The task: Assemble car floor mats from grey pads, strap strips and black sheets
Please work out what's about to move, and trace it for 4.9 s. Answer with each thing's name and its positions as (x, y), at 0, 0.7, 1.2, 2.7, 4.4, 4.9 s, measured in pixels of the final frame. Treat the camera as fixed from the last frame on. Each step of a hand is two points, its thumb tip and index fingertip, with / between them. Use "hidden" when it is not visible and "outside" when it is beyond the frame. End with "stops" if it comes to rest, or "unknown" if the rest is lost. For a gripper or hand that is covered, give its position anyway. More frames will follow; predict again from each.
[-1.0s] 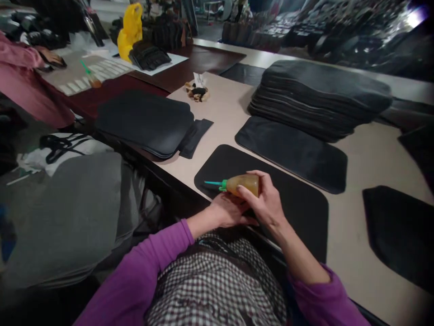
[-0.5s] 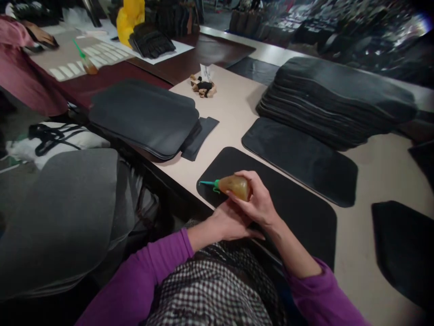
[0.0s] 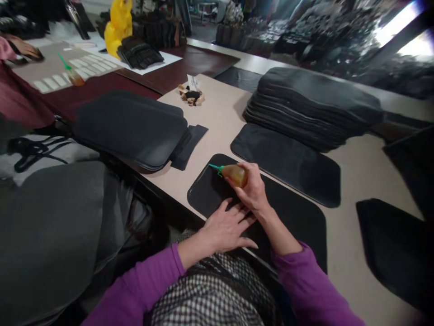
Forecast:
amber glue bottle with green nozzle: (233, 175) (301, 196) (350, 236) (254, 255) hidden hidden
left hand: (259, 247)/(258, 217) (257, 244)/(258, 218) (251, 239)/(258, 218) (210, 184)/(212, 185) (169, 168)/(172, 161) (108, 217)/(94, 211)
right hand: (229, 179)/(236, 165) (302, 201)/(318, 191) (360, 243)/(390, 242) (259, 270)/(276, 259) unknown

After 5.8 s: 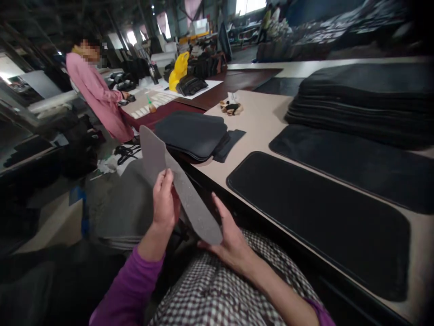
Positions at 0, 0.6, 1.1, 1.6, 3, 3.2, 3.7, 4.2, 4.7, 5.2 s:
grey felt pad: (180, 188) (241, 229) (309, 274) (309, 263) (312, 200) (313, 199) (305, 199) (306, 198) (308, 199) (312, 205)
left hand: (173, 171)/(175, 173) (217, 193)/(224, 196) (225, 190)/(216, 183) (233, 191)/(229, 186) (254, 171)/(252, 165) (254, 169)/(252, 162) (252, 170)/(249, 163) (252, 169)/(248, 161) (252, 171)/(250, 164) (250, 172)/(254, 161)

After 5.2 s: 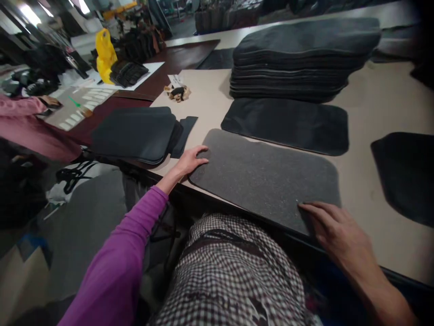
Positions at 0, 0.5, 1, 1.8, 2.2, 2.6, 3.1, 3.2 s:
left hand: (207, 161)/(208, 149) (205, 162)/(207, 151) (202, 164)/(209, 156) (229, 172)/(223, 154) (224, 165)/(214, 148) (248, 163)/(243, 148) (255, 199)/(247, 172) (253, 199)/(244, 173)
right hand: (309, 216)/(300, 208) (312, 219)/(299, 208) (324, 231)/(298, 207) (320, 232)/(299, 208) (321, 229)/(299, 208) (322, 228)/(299, 208) (320, 230)/(300, 208) (320, 231)/(300, 208)

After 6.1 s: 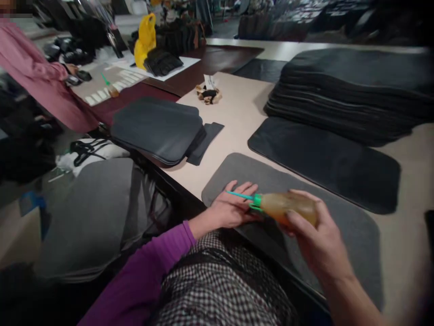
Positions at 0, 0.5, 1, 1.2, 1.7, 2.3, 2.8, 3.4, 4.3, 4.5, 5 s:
amber glue bottle with green nozzle: hidden (258, 198) (290, 175) (268, 166) (259, 160) (289, 170) (336, 193) (430, 245) outside outside (306, 240)
left hand: (262, 220)/(262, 195) (261, 217)/(264, 198) (255, 196)/(252, 178) (254, 197)/(250, 176) (254, 197)/(251, 176) (252, 196)/(250, 177) (250, 195)/(250, 177) (248, 194)/(248, 177) (246, 193)/(246, 175) (247, 193)/(247, 176) (224, 172)/(230, 169)

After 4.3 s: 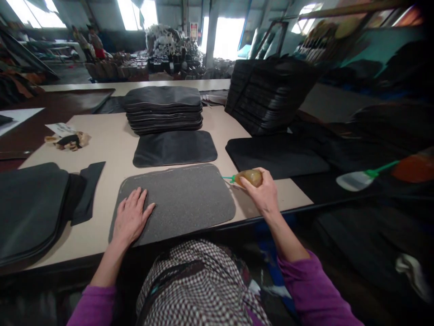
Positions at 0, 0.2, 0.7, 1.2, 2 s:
amber glue bottle with green nozzle: (249, 178) (256, 182) (166, 218) (111, 229) (152, 241)
left hand: (152, 205)/(146, 191) (152, 205)/(147, 191) (119, 206)/(126, 198) (122, 208)/(130, 202) (129, 218)/(130, 203)
right hand: (242, 179)/(252, 171) (250, 181)/(261, 174) (178, 210)/(185, 197) (124, 223)/(138, 203) (171, 234)/(173, 211)

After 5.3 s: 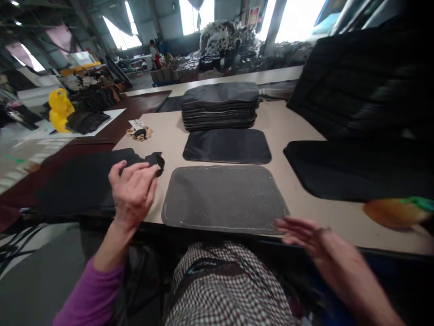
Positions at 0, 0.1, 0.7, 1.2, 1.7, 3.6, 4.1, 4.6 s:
black strap strip: (153, 163) (194, 178) (261, 239) (256, 218) (251, 202) (247, 201) (245, 198) (245, 198)
black strap strip: hidden (150, 172) (150, 172) (150, 172) (150, 172) (150, 172) (150, 172) (142, 170)
left hand: (157, 183)/(164, 171) (196, 221)/(211, 210) (236, 222)/(233, 212) (239, 176)/(235, 183) (236, 168)/(233, 169) (239, 169)/(237, 168) (147, 174)/(154, 172) (141, 172)/(147, 170)
right hand: (307, 226)/(265, 223) (283, 225)/(242, 225) (254, 219)/(240, 222) (270, 234)/(261, 225) (264, 221)/(258, 216) unknown

